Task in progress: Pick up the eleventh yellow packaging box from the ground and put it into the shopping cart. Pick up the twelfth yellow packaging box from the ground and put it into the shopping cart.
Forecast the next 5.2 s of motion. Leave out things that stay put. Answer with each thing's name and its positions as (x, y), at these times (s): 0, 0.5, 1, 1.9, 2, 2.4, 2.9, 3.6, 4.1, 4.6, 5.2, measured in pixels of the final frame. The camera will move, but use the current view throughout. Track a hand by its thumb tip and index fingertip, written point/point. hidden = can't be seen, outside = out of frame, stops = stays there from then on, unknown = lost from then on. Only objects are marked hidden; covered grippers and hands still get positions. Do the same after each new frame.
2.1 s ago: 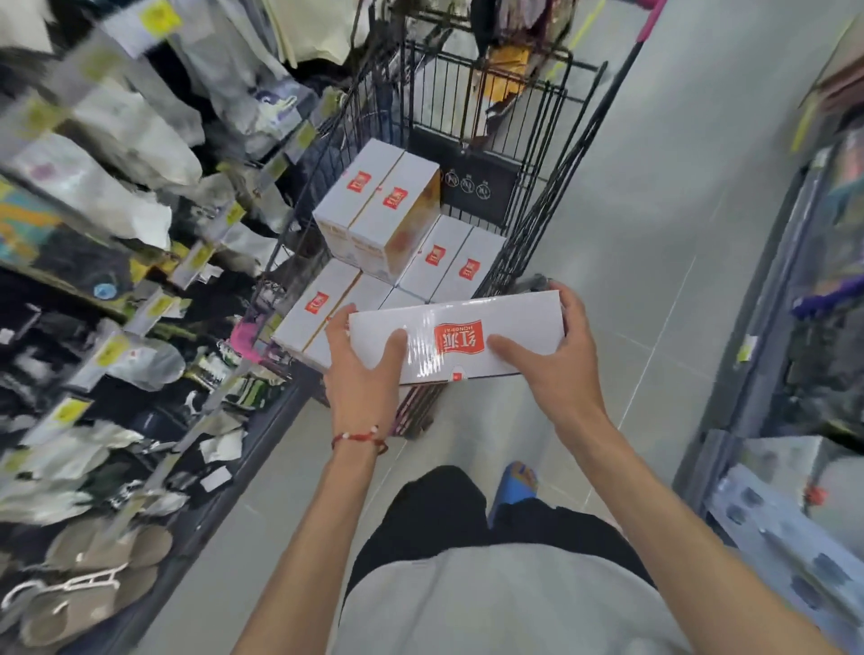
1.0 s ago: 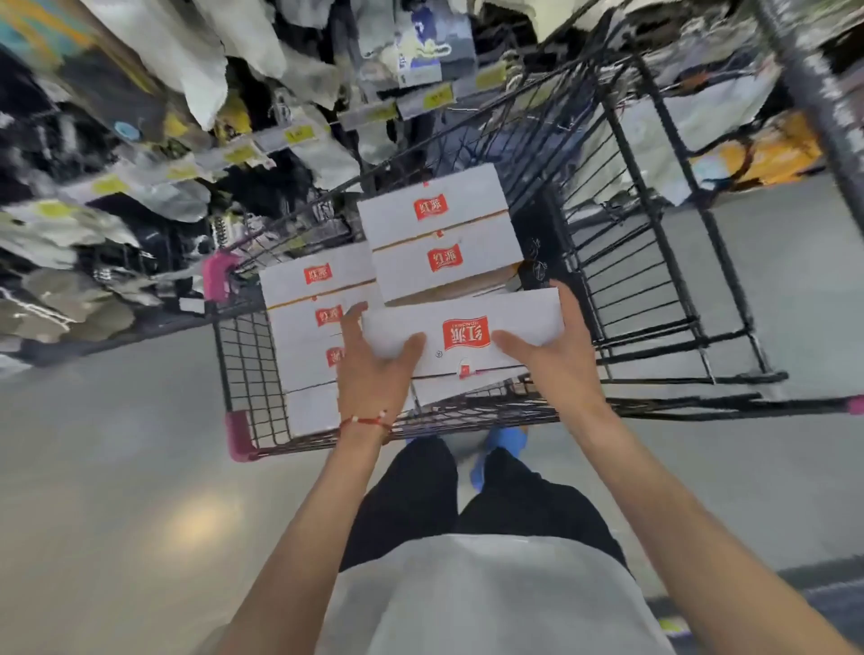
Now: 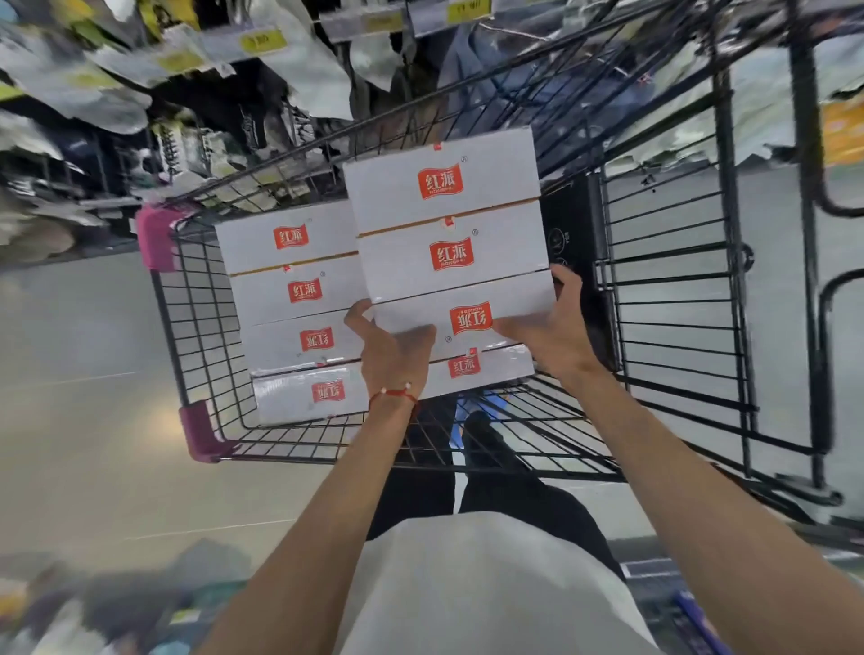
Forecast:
left hand: (423, 331)/(370, 304) (424, 330)/(370, 304) (420, 395)/(359, 367) outside outside outside outside outside outside outside outside
right hand: (486, 327)/(544, 272) (492, 329)/(534, 268) (506, 391)/(514, 344) outside/(138, 643) outside outside outside outside outside outside outside

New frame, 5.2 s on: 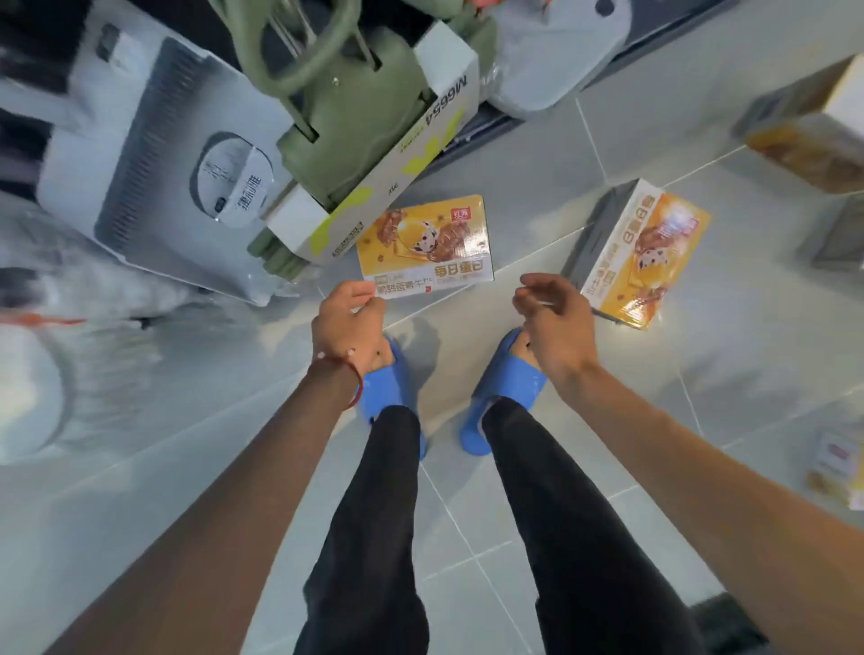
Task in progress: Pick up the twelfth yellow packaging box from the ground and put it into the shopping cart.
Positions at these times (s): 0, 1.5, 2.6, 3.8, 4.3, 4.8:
yellow and white snack box with red logo: (425, 247) (491, 355) hidden hidden hidden hidden
left hand: (372, 305)/(374, 292) (432, 263)/(395, 293) unknown
right hand: (523, 299)/(520, 283) (591, 308)/(593, 338) unknown

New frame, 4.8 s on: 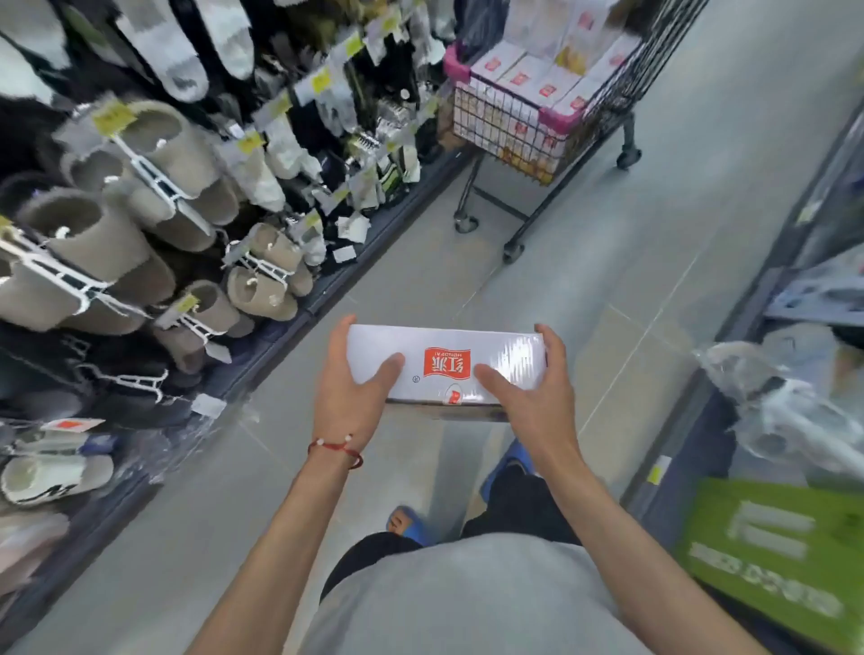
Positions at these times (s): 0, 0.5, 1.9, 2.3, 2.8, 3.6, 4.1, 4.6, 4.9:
yellow and white snack box with red logo: (447, 367) (643, 227) outside outside outside (641, 19) (640, 19) stops
left hand: (396, 355)/(354, 315) (625, 188)/(589, 151) outside outside outside outside/(601, 22) outside/(608, 20) outside/(647, 5) outside
right hand: (478, 366)/(532, 321) (701, 211)/(752, 186) outside outside outside outside outside outside outside

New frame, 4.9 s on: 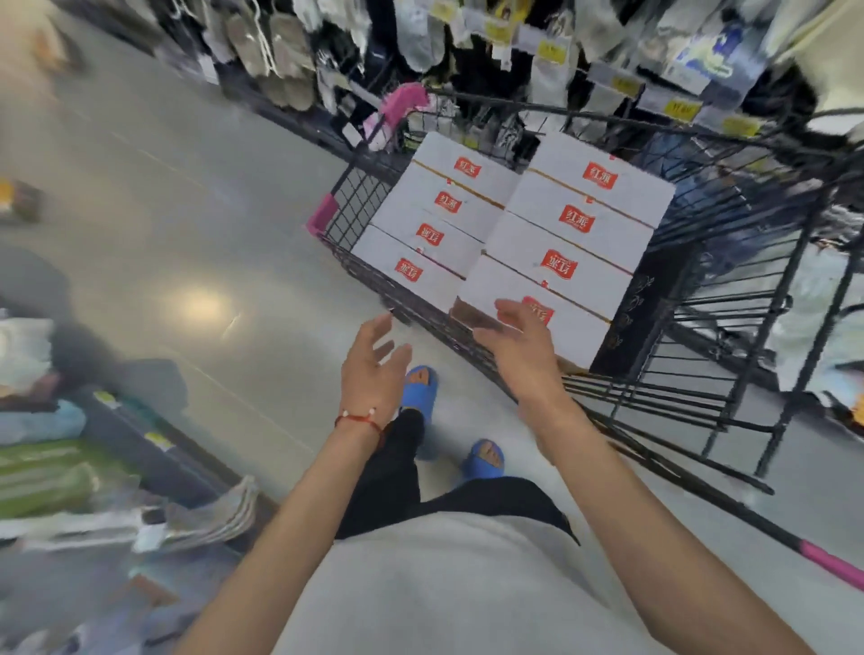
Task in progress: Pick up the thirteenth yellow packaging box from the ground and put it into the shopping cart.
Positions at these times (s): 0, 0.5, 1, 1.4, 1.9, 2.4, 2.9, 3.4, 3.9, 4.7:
left hand: (400, 346)/(388, 318) (190, 360)/(181, 337) outside outside outside outside outside outside outside outside
right hand: (477, 328)/(494, 299) (269, 335)/(273, 307) (48, 284)/(45, 266) outside outside outside outside outside outside outside

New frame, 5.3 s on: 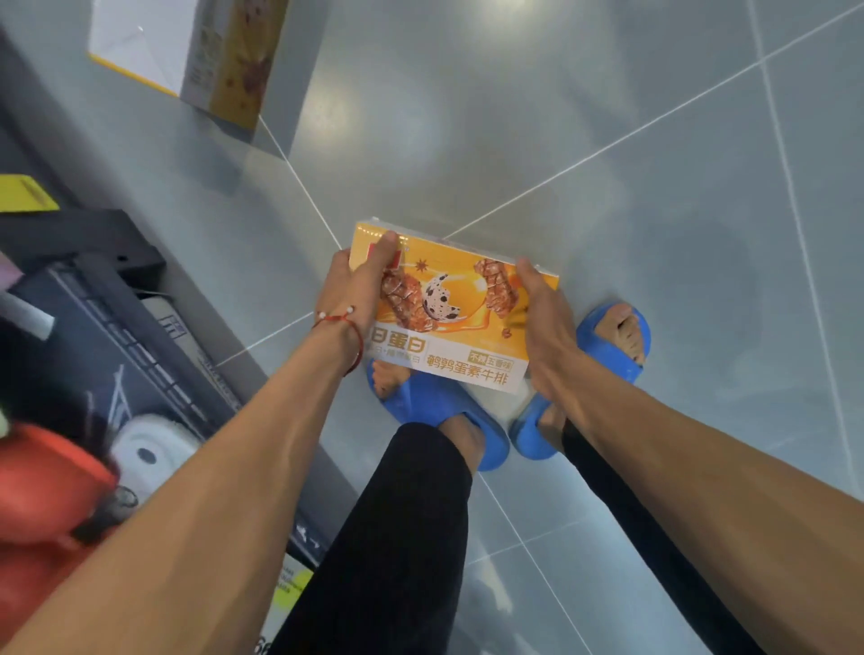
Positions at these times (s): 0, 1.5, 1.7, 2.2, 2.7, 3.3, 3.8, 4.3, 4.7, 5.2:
yellow and white snack box with red logo: (452, 305) hidden hidden hidden hidden hidden hidden hidden outside outside

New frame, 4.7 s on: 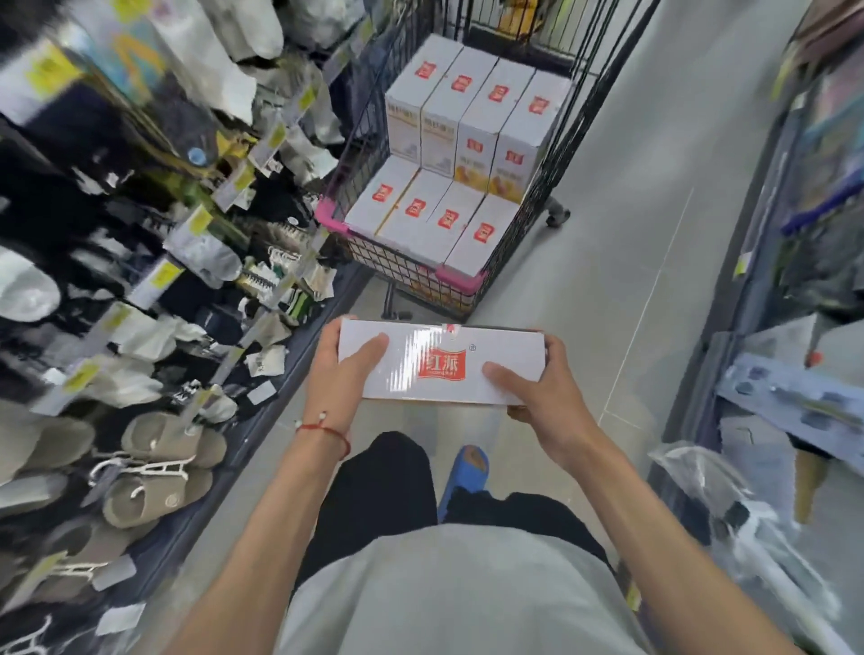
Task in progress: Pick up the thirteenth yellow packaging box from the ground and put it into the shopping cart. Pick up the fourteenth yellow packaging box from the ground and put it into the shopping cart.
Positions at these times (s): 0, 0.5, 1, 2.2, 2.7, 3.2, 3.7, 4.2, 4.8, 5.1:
yellow and white snack box with red logo: (441, 363) (429, 209) (402, 149) (370, 151) (373, 147) (378, 146) (378, 146) (378, 146) hidden hidden
left hand: (379, 337)/(367, 320) (374, 194)/(358, 189) (364, 158)/(358, 157) (342, 179)/(345, 198) (343, 172)/(346, 187) (344, 164)/(336, 154) (364, 223)/(357, 207) (406, 397)/(392, 387) outside outside
right hand: (488, 362)/(522, 332) (462, 196)/(494, 164) (427, 124)/(443, 101) (398, 126)/(389, 104) (414, 138)/(402, 107) (399, 128)/(399, 124) (417, 183)/(407, 181) (425, 319)/(404, 321) outside outside

